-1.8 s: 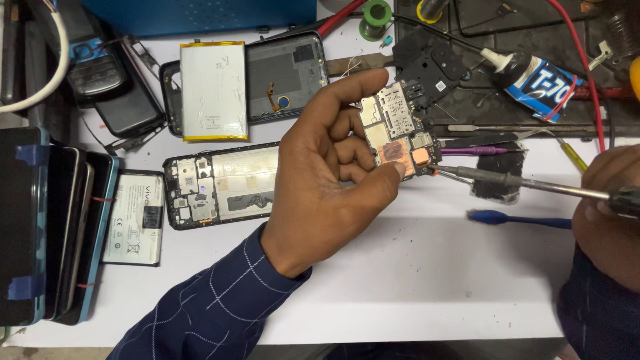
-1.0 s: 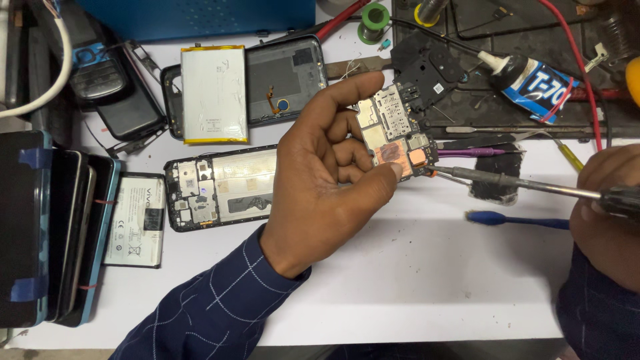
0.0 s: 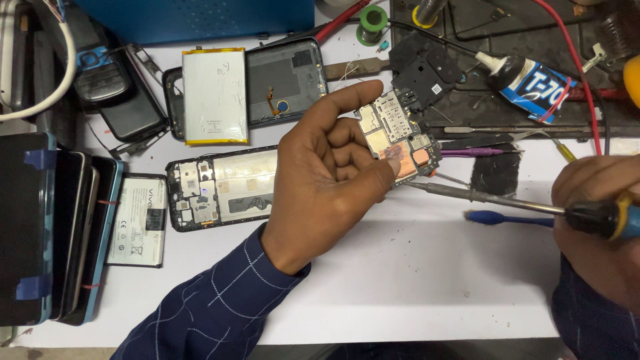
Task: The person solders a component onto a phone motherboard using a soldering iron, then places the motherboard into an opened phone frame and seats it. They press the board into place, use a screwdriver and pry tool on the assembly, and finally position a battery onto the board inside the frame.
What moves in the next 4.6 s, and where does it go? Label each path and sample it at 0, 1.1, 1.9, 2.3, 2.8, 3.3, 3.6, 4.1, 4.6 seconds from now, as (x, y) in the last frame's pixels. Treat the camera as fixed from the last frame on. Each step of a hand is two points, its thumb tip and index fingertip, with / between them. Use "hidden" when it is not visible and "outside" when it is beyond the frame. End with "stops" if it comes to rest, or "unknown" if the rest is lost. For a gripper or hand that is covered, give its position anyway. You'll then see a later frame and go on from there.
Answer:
phone motherboard: (396, 136) (393, 147) (393, 150) (394, 150) (367, 148) (365, 146) (367, 146) (355, 136) (360, 143)
yellow and blue soldering iron: (598, 218) (600, 182) (555, 171) (559, 162) (596, 145) (597, 144) (593, 144) (594, 144) (579, 162)
left hand: (390, 166)/(375, 85) (388, 167)/(388, 97) (387, 164)/(380, 110) (386, 163)/(381, 110) (349, 110)/(393, 102) (377, 154)/(390, 117) (384, 184)/(390, 121) (336, 104)/(398, 119) (330, 94)/(406, 110)
right hand: (552, 219)/(574, 202) outside (585, 189)/(592, 148) (596, 181)/(600, 137) outside/(639, 133) outside outside/(638, 131) outside/(639, 132) (628, 181)/(618, 149)

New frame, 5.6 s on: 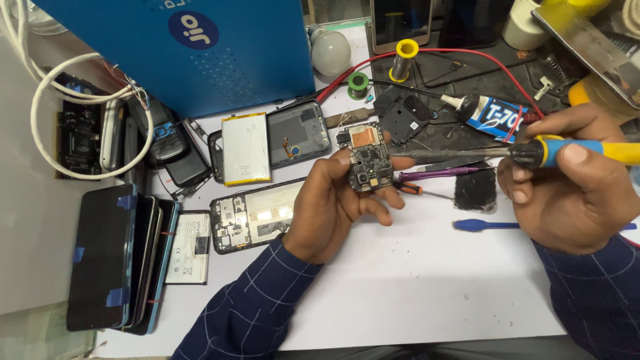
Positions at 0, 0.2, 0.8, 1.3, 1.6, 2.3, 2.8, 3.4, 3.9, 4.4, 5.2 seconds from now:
phone motherboard: (367, 157) (374, 157) (381, 166) (386, 176) (385, 176) (383, 174) (384, 174) (385, 174) (385, 175) (384, 174) (359, 166)
yellow and blue soldering iron: (530, 153) (533, 157) (536, 167) (518, 190) (511, 204) (494, 209) (489, 210) (489, 210) (488, 211) (488, 210) (537, 186)
left hand: (342, 156)/(387, 142) (350, 157)/(400, 144) (333, 146)/(394, 133) (336, 148)/(404, 166) (336, 146)/(406, 144) (335, 146)/(406, 156) (336, 147)/(405, 142) (336, 149)/(405, 144) (336, 148)/(405, 141) (335, 148)/(404, 142) (316, 134)/(393, 139)
right hand: (576, 155)/(548, 151) (578, 164)/(558, 152) (574, 181)/(567, 156) (530, 207)/(554, 171) (518, 217)/(548, 177) (501, 223)/(533, 185) (498, 226)/(527, 186) (497, 227)/(525, 189) (498, 226)/(526, 188) (497, 226)/(525, 188) (594, 194)/(552, 172)

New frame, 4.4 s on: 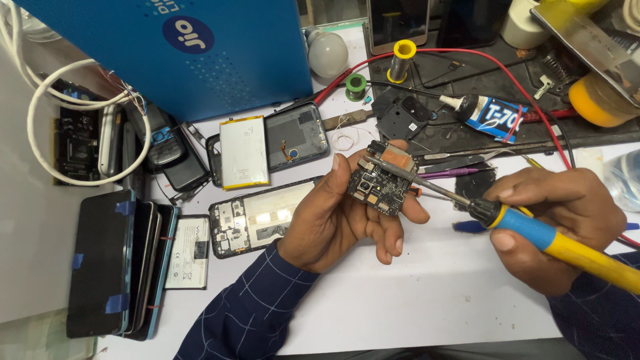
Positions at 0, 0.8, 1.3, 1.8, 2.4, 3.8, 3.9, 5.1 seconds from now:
phone motherboard: (383, 177) (357, 169) stops
yellow and blue soldering iron: (488, 212) (538, 188) (533, 197) (529, 196) (527, 195) (544, 183) stops
left hand: (333, 152)/(403, 144) (314, 137)/(392, 141) stops
right hand: (498, 228)/(525, 190) (595, 195)/(553, 173) (579, 199)/(547, 178) (573, 201)/(544, 178) (572, 198)/(546, 183) (601, 181)/(568, 169) stops

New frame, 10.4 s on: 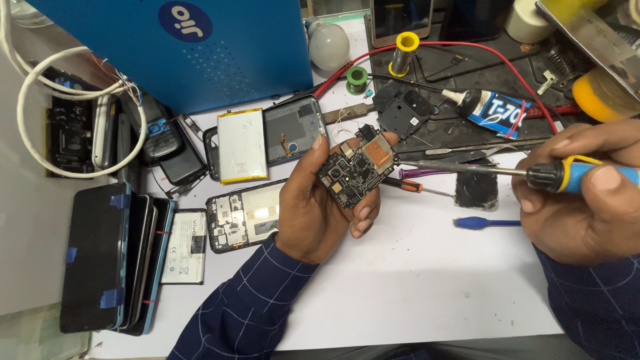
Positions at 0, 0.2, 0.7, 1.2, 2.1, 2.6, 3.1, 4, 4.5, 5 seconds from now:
yellow and blue soldering iron: (548, 176) (542, 175) (534, 178) stops
right hand: (604, 173)/(570, 164) (600, 175)/(565, 166) (587, 175)/(558, 166) stops

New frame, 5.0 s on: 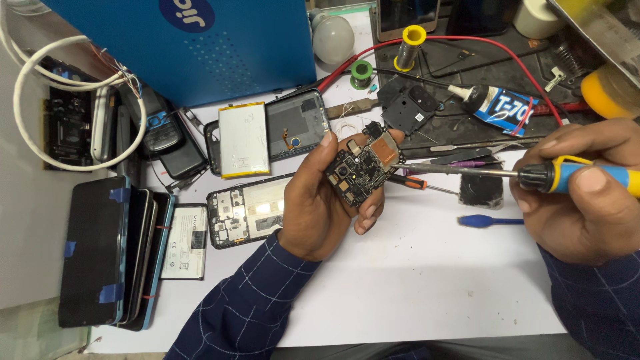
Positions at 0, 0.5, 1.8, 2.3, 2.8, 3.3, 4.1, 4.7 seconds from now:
phone motherboard: (363, 165) (364, 166) (363, 165) (364, 165) (364, 166) (361, 163) (373, 151) (401, 197)
yellow and blue soldering iron: (539, 177) (539, 178) (539, 178) (539, 177) (539, 178) (545, 179) (577, 139) (549, 141)
left hand: (326, 132)/(401, 140) (327, 132)/(400, 140) (328, 132)/(399, 141) (325, 132)/(401, 139) (328, 133)/(401, 140) (322, 130)/(399, 137) (369, 158)/(386, 131) (395, 223)/(380, 182)
right hand: (592, 175)/(562, 164) (592, 176)/(564, 165) (593, 178)/(563, 164) (593, 178)/(563, 164) (591, 178)/(564, 166) (596, 179)/(566, 164) (624, 161)/(593, 138) (596, 152)/(586, 128)

